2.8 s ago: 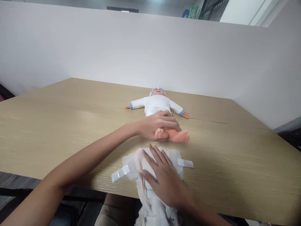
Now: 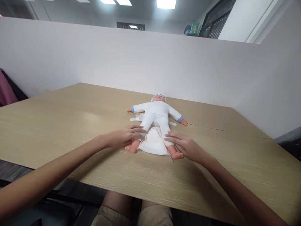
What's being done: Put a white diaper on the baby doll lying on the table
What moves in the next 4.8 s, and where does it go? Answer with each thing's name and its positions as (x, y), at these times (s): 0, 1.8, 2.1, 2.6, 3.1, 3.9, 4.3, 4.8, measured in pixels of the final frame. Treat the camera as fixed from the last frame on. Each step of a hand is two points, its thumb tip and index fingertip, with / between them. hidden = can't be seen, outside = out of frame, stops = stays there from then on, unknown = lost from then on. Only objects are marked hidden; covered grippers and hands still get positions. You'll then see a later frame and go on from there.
baby doll in white outfit: (157, 116) (155, 125) stops
white disposable diaper: (153, 137) (154, 129) (154, 130) (154, 133) (154, 134) (153, 134) (154, 130) (152, 130)
left hand: (135, 140)/(146, 141) (149, 113)/(147, 117) (144, 108)/(143, 110) (171, 129)/(168, 123) (171, 133)/(168, 122) (169, 131)/(168, 120) (152, 118)/(153, 114) (138, 128)/(132, 127)

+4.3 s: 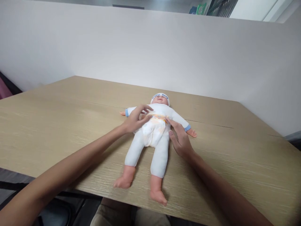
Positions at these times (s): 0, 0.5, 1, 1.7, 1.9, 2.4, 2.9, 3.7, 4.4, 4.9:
left hand: (152, 116)/(153, 111) (136, 126)/(130, 125) (135, 115)/(125, 121) (146, 114)/(145, 114) (146, 114)/(144, 117) (143, 131)/(143, 133) (147, 142)/(142, 141) (147, 141)/(141, 143) (146, 139)/(138, 131) (148, 140)/(146, 138)
right hand: (169, 131)/(165, 119) (157, 118)/(155, 114) (142, 121)/(142, 120) (149, 115)/(146, 106) (150, 116)/(146, 107) (152, 141)/(149, 141) (159, 144)/(159, 147) (154, 149)/(157, 145) (160, 142)/(165, 142) (157, 145)/(159, 146)

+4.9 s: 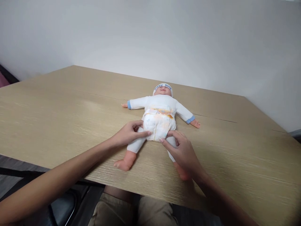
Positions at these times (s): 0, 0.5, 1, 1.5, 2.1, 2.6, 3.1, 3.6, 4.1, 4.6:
baby doll in white outfit: (159, 116) (159, 116) (159, 116) (159, 116) (159, 117) (181, 159) outside outside outside outside
white disposable diaper: (158, 124) (158, 124) (158, 124) (158, 125) (158, 125) (188, 181) outside outside outside outside
left hand: (152, 132)/(150, 130) (150, 129)/(151, 126) (151, 128)/(154, 127) (145, 126)/(145, 126) (144, 106)/(140, 101) (139, 140)/(130, 131) outside outside outside outside
right hand: (162, 138)/(164, 138) (164, 135)/(166, 138) (164, 134)/(167, 138) (167, 144)/(169, 133) (178, 113)/(180, 107) (192, 133)/(186, 117) outside/(176, 211) outside/(158, 218) outside outside/(167, 218)

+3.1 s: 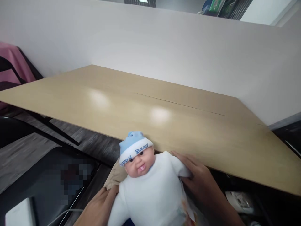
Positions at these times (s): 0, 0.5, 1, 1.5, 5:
baby doll in white outfit: (155, 201) (147, 213) (150, 212) (149, 214) (138, 205)
white disposable diaper: (187, 212) outside (166, 225) (165, 225) hidden
left hand: (113, 220)/(126, 192) (113, 225)/(113, 202) (159, 223)/(162, 206) (160, 221)/(162, 210) outside/(182, 225)
right hand: (181, 172)/(171, 152) (162, 179)/(159, 169) (167, 188)/(164, 192) (167, 176)/(165, 169) unknown

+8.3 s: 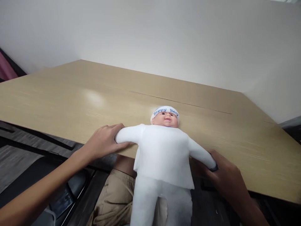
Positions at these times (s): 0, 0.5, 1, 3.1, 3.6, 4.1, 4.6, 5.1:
baby doll in white outfit: (164, 166) (162, 121) (164, 102) stops
white disposable diaper: (163, 187) (163, 187) (163, 187) (163, 187) (163, 207) outside (160, 200) (157, 207)
left hand: (132, 142)/(123, 135) (140, 110)/(132, 107) (148, 96)/(140, 91) (157, 204)/(150, 203) (165, 187)/(159, 181) outside/(156, 217) (151, 189)/(151, 174) (153, 213)/(147, 183)
right hand: (198, 159)/(200, 155) (183, 120)/(188, 122) (182, 105)/(188, 104) (187, 193)/(187, 188) (172, 193)/(170, 190) outside/(177, 210) (173, 205)/(179, 188) (148, 172)/(148, 152)

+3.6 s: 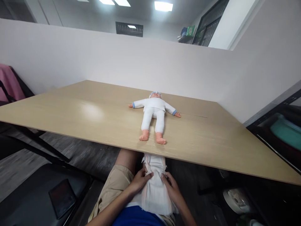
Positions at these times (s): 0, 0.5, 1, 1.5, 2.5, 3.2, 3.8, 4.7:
baby doll in white outfit: (154, 108) (154, 108) (154, 108) (154, 108) (154, 108) (155, 105) (163, 102) (159, 99)
white disposable diaper: (154, 182) (153, 188) (151, 172) (149, 173) (146, 160) (148, 154) (149, 143) (149, 126)
left hand: (156, 171)/(153, 173) (148, 203)/(148, 181) (145, 168)/(145, 163) (147, 182)/(142, 169) (147, 130)/(162, 132) (159, 113)/(166, 110) (162, 100)/(164, 100) (160, 97)/(162, 92)
right hand: (161, 174)/(161, 177) (163, 201)/(164, 182) (161, 178)/(166, 169) (143, 157)/(143, 143) (146, 154)/(145, 141) (147, 151)/(145, 135) (145, 129)/(143, 121) (148, 110)/(148, 109)

